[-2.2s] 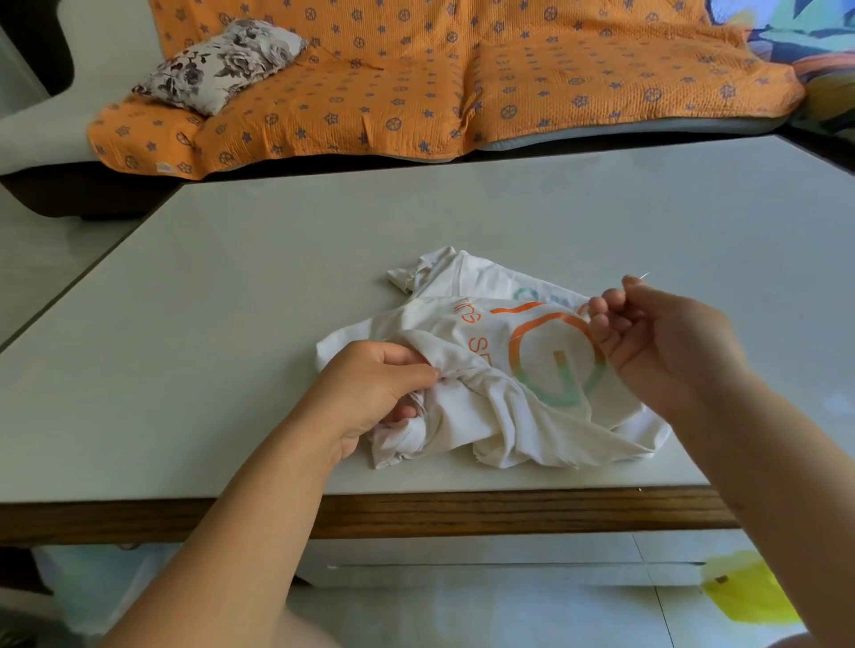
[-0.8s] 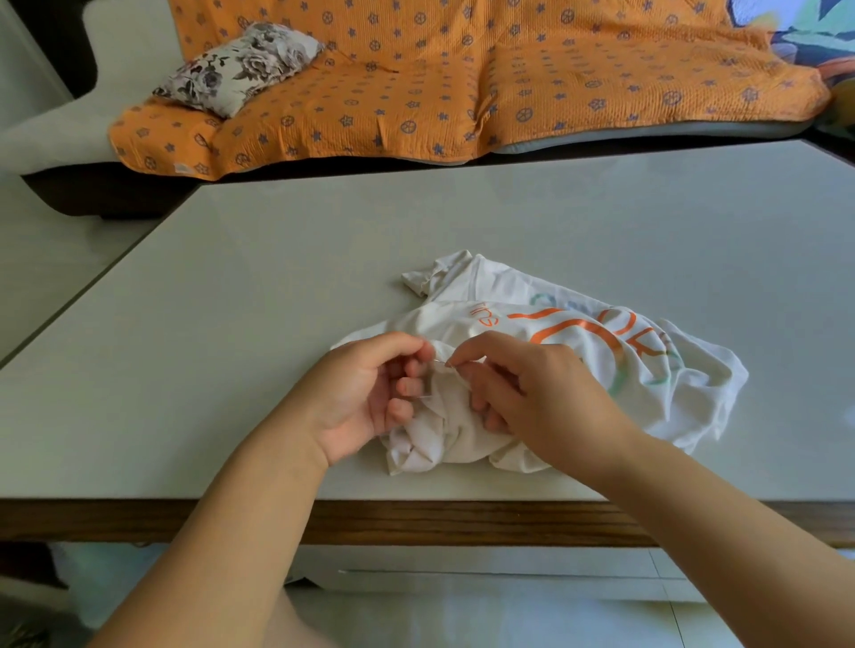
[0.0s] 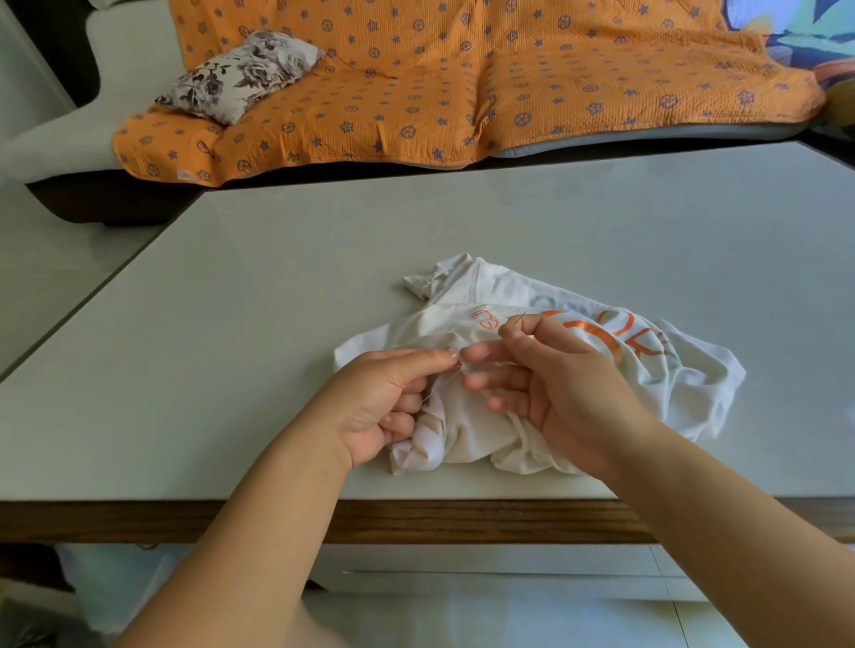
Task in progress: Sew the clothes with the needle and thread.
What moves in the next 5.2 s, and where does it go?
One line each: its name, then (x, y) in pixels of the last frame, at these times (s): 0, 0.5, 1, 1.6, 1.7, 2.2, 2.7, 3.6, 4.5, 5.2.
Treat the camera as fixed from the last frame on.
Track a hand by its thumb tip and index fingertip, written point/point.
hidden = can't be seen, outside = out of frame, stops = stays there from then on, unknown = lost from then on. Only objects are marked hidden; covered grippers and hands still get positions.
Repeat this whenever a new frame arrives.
white printed T-shirt: (514, 341) (528, 341) (514, 342) (494, 369) (508, 370) (521, 372) (536, 338) (556, 341) (527, 340) (529, 339)
sewing needle with thread: (500, 329) (503, 327) (519, 326) (542, 313) (578, 298) (648, 284) (507, 364) (460, 355) (497, 340) (513, 331)
left hand: (455, 361)/(449, 366) (461, 378)/(466, 381) (460, 372)/(458, 380) (457, 389)/(451, 399) (452, 387)/(452, 396) (458, 335)/(438, 373) (445, 328)/(460, 326) (443, 359)/(447, 370) (449, 348)/(463, 351) (468, 357)/(461, 339)
right hand: (505, 326)/(503, 334) (504, 328)/(502, 332) (515, 330)/(512, 331) (536, 319)/(535, 323) (559, 306)/(560, 310) (620, 289)/(619, 288) (516, 373)/(514, 378) (476, 358)/(469, 360) (506, 334)/(498, 346) (512, 328)/(507, 340)

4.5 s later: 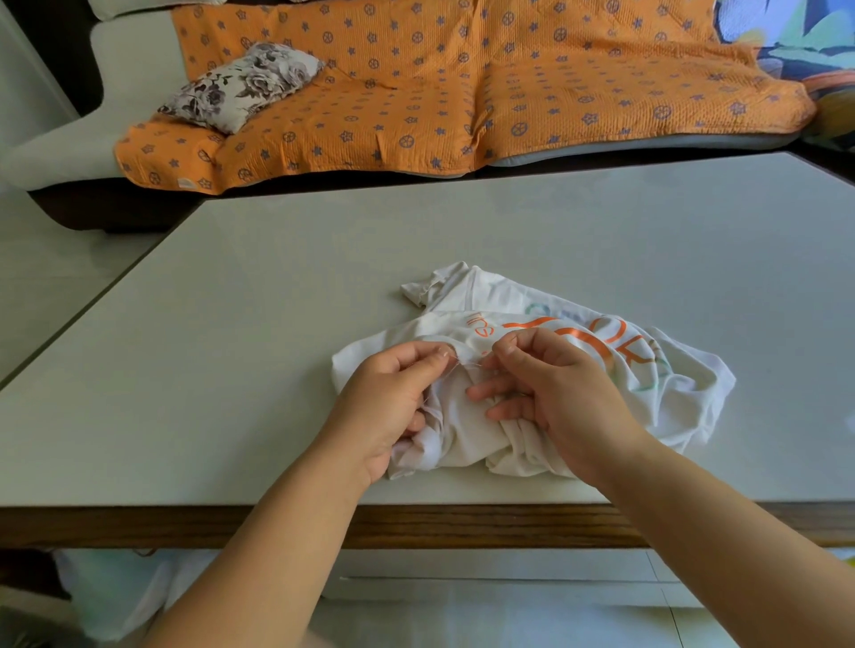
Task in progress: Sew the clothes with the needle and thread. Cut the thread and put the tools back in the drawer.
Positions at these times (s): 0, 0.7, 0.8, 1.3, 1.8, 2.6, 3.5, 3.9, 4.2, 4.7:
white printed T-shirt: (521, 347) (522, 347) (523, 346) (505, 379) (521, 376) (516, 380) (520, 368) stops
sewing needle with thread: (492, 347) (506, 338) (505, 339) (583, 302) (664, 274) hidden hidden hidden hidden hidden
white table drawer: (508, 577) (508, 577) (508, 577) (508, 577) (508, 577) (508, 577) (508, 577) outside outside outside
left hand: (445, 355)/(458, 358) (463, 364)/(456, 346) (464, 366)/(457, 345) (450, 369)/(455, 346) (456, 380)/(488, 364) (460, 357)/(471, 361) (482, 415)/(493, 420) (472, 442)/(483, 445) (476, 447)/(484, 451) (476, 458)/(485, 453)
right hand: (500, 341)/(493, 353) (506, 335)/(501, 347) (504, 336)/(500, 348) (579, 306)/(574, 308) (640, 279)/(641, 277) (612, 332)/(592, 330) (562, 599)/(546, 600) (580, 624)/(554, 609) outside (518, 645)/(512, 628)

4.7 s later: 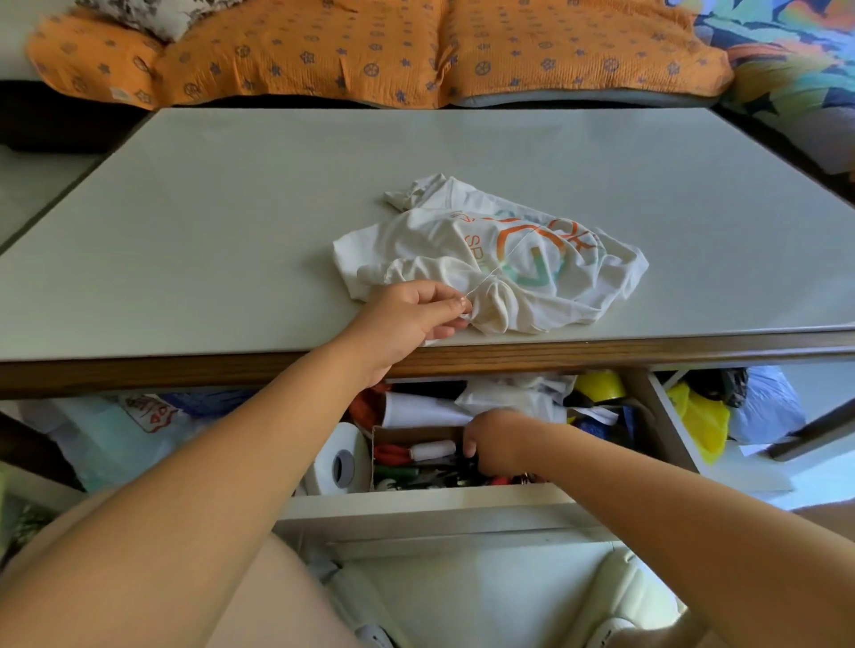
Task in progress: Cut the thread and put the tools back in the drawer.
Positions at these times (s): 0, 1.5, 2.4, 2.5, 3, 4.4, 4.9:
white thread spool: (433, 450) (433, 450) (433, 450) (433, 450) (433, 450) (433, 450) (443, 391)
left hand: (463, 305)/(469, 304) (448, 279)/(459, 279) (450, 284)/(459, 285) (452, 285)/(461, 285) (453, 290)/(460, 289) stops
right hand: (485, 457)/(479, 454) (526, 343)/(543, 321) (527, 338)/(546, 319) (530, 338)/(549, 322) (528, 347)/(552, 327) (493, 459)/(495, 457) (434, 445)/(429, 444)

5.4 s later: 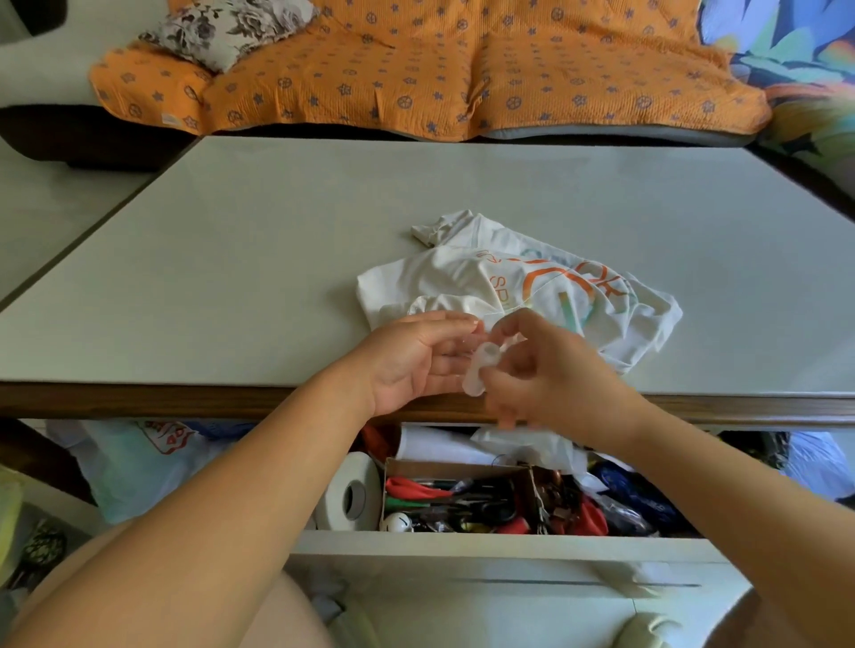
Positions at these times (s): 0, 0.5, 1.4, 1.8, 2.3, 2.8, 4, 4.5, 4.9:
sewing needle with thread: hidden hidden (530, 325) (573, 260) (562, 278) (527, 309) (523, 280) (497, 286) (477, 291)
white thread spool: (481, 370) (509, 333) (517, 362) (496, 376) (495, 300) (501, 296) (500, 289) (510, 302) (533, 298)
left hand: (480, 328)/(486, 328) (510, 309)/(515, 312) (519, 341)/(528, 345) (497, 356)/(508, 364) (481, 289)/(484, 291) (486, 289)/(483, 291) (491, 281)/(491, 293) (502, 323)/(511, 301) (506, 316)/(507, 292)
right hand: (483, 368)/(488, 352) (545, 281)/(523, 322) (532, 305)/(511, 332) (591, 268)/(581, 267) (576, 275)/(576, 296) (544, 317)/(550, 334) (543, 303)/(535, 317) (516, 328)/(526, 353) (531, 318)/(527, 339)

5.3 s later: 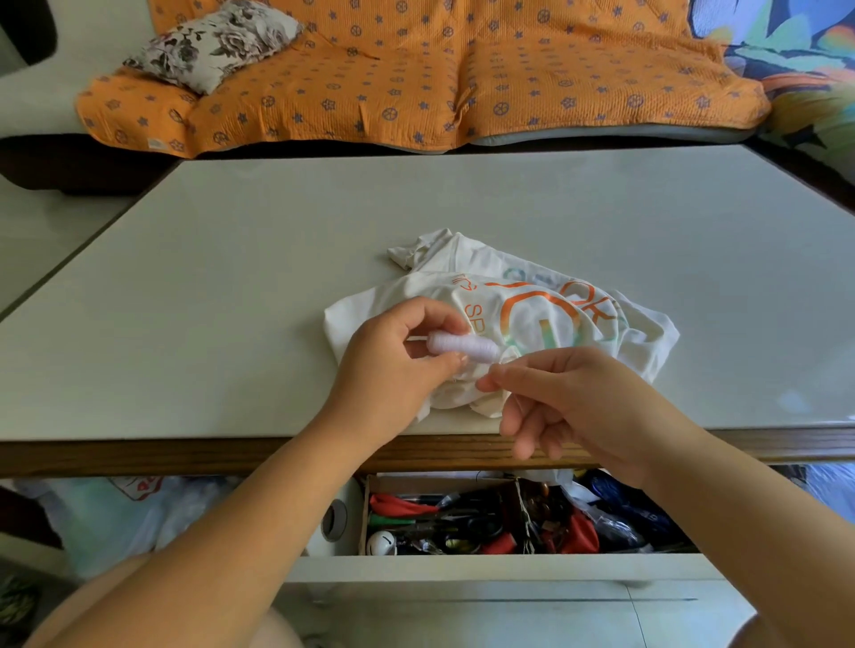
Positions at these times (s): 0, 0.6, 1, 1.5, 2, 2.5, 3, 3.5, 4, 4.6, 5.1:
sewing needle with thread: (418, 338) (416, 383) (414, 414) (412, 452) hidden hidden hidden hidden hidden hidden hidden
white table drawer: (498, 540) (498, 540) (498, 540) (498, 540) (501, 553) (511, 532) (488, 505) stops
white thread spool: (464, 346) (473, 355) (466, 376) (430, 489) (383, 537) (383, 537) hidden hidden hidden hidden hidden
left hand: (459, 355)/(467, 330) (474, 362)/(456, 339) (479, 379)/(491, 373) (425, 344)/(430, 332) (430, 354)/(437, 342) (445, 349)/(453, 339) (464, 360)/(456, 320) (438, 345)/(440, 346) (439, 289)/(432, 296) (412, 324)/(452, 311) (503, 333)/(519, 303)
right hand: (493, 371)/(477, 393) (488, 373)/(469, 390) (497, 348)/(470, 376) (431, 489)/(435, 478) (398, 548)/(407, 493) (446, 575)/(435, 436) (533, 345)/(523, 333) (533, 351)/(541, 358) (556, 297)/(558, 305) (555, 294)/(564, 300) (515, 327)/(515, 287)

